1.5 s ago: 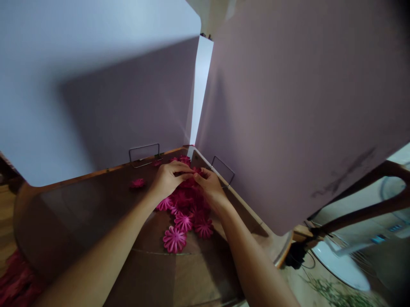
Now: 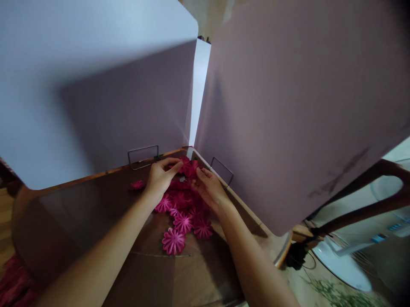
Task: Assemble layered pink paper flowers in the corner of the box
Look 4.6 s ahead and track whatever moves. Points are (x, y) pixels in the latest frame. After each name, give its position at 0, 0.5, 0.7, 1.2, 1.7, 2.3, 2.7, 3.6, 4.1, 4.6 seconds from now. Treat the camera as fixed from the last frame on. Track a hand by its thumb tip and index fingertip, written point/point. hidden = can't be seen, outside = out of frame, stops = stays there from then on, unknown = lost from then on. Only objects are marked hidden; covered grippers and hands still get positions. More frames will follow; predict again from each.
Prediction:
stack of pink paper flower layers: (189, 168) (188, 168) (189, 168) (188, 168) (194, 167) (192, 167) (195, 166) (204, 168) (203, 169) (199, 168)
left hand: (182, 163)/(181, 161) (181, 162)/(180, 160) (182, 162)/(181, 162) (180, 161)/(179, 161) (185, 165)/(185, 166) (182, 162)/(182, 163) (189, 168)/(190, 168) (194, 179)/(201, 178) (195, 180)/(202, 179) (192, 168)/(192, 166)
right hand: (197, 169)/(196, 170) (197, 169)/(196, 168) (199, 167)/(198, 168) (198, 167)/(198, 170) (204, 164)/(207, 171) (202, 165)/(204, 170) (201, 164)/(198, 165) (203, 165)/(201, 166) stops

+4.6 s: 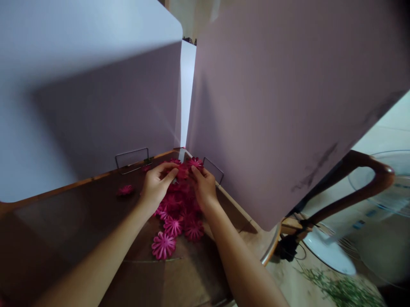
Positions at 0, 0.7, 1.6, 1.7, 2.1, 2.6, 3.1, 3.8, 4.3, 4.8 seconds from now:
stack of pink paper flower layers: (188, 169) (185, 170) (183, 176) (182, 176) (184, 176) (185, 177) (178, 177) (183, 168) (178, 176) (179, 176)
left hand: (180, 170)/(180, 167) (179, 173)/(183, 168) (178, 175)/(182, 174) (179, 174)/(183, 174) (181, 176)/(182, 174) (183, 176)/(185, 175) (175, 168)/(175, 167) (179, 175)/(181, 179) (176, 172)/(181, 170) (177, 176)/(179, 173)
right hand: (193, 167)/(192, 166) (183, 171)/(182, 170) (178, 176)/(181, 181) (178, 175)/(181, 181) (179, 176)/(183, 181) (183, 174)/(182, 181) (186, 173)/(184, 181) (186, 170)/(184, 169) (178, 175)/(177, 179) (177, 177)/(183, 182)

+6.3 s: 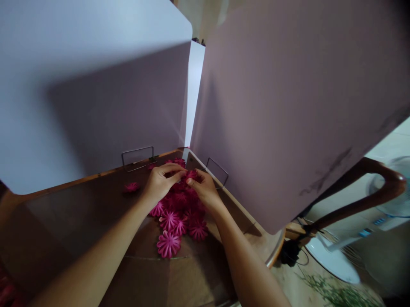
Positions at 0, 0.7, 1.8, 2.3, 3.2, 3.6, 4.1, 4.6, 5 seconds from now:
stack of pink paper flower layers: (189, 177) (186, 177) (184, 170) (181, 172) (188, 176) (186, 177) (177, 170) (180, 170) (184, 173)
left hand: (186, 173)/(187, 171) (185, 174)/(186, 176) (180, 173)/(181, 170) (180, 171)/(179, 171) (186, 174)/(188, 174) (185, 176)/(185, 176) (172, 163)/(170, 165) (172, 165)/(175, 165) (183, 173)/(184, 177)
right hand: (185, 179)/(189, 180) (182, 180)/(187, 184) (196, 170)/(192, 170) (187, 175)/(183, 175) (186, 176)/(193, 184) (185, 178)/(187, 183) (183, 178)/(181, 181) (189, 173)/(192, 182) (186, 175)/(191, 184)

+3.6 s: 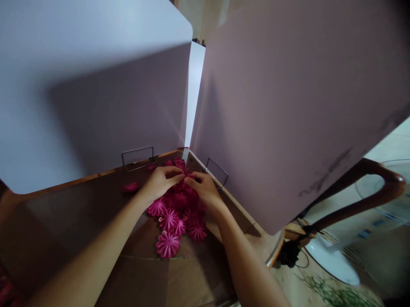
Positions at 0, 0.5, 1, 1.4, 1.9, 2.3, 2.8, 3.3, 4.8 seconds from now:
stack of pink paper flower layers: (186, 177) (177, 170) (180, 170) (183, 173) (179, 168) (184, 172) (186, 173) (189, 177) (193, 182)
left hand: (185, 176)/(185, 176) (172, 163)/(170, 165) (171, 165)/(175, 165) (183, 173)/(183, 177) (177, 166)/(173, 157) (183, 172)/(181, 165) (186, 173)/(185, 169) (188, 176)/(187, 178) (194, 181)/(193, 171)
right hand: (185, 178)/(187, 183) (183, 178)/(181, 181) (189, 173)/(191, 182) (186, 175)/(190, 184) (190, 172)/(189, 175) (186, 177)/(184, 177) (187, 175)/(191, 181) (186, 178)/(193, 184) (198, 167)/(192, 169)

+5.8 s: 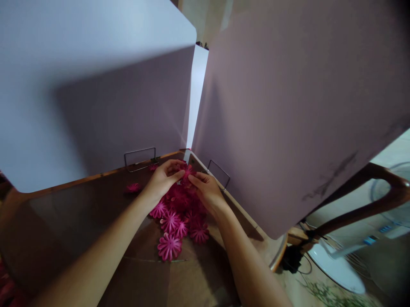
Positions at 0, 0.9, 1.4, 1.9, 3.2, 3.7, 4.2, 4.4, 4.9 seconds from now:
left hand: (186, 172)/(184, 165) (191, 182)/(192, 175) (192, 183)/(190, 180) (186, 173)/(184, 174) (178, 164)/(177, 163) (181, 168)/(181, 167) (183, 170)/(183, 166) (186, 173)/(186, 167) (194, 185)/(193, 180)
right hand: (189, 177)/(188, 178) (190, 176)/(194, 184) (188, 178)/(194, 186) (187, 179)/(190, 182) (193, 175)/(193, 171) (191, 174)/(184, 177) (190, 176)/(190, 183) (189, 177)/(191, 183) (189, 179)/(197, 184)

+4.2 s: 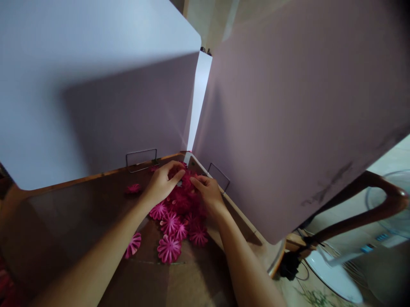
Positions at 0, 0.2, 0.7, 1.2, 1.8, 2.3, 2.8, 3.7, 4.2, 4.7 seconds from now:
stack of pink paper flower layers: (186, 177) (188, 177) (191, 183) (193, 183) (191, 185) (187, 179) (178, 170) stops
left hand: (185, 172)/(185, 169) (187, 176)/(188, 170) (195, 188)/(195, 182) (193, 184)/(196, 181) (190, 180)/(191, 179) (183, 171)/(180, 170) (176, 163)/(174, 164) (159, 181)/(164, 175) (164, 168)/(167, 168) (149, 179)/(148, 177)
right hand: (191, 178)/(191, 186) (190, 179)/(192, 186) (190, 181)/(198, 187) (189, 183)/(196, 189) (194, 179)/(196, 188) (196, 178)/(198, 186) (198, 175)/(197, 179) (197, 176)/(195, 179) (197, 175)/(195, 178) (193, 172)/(191, 174)

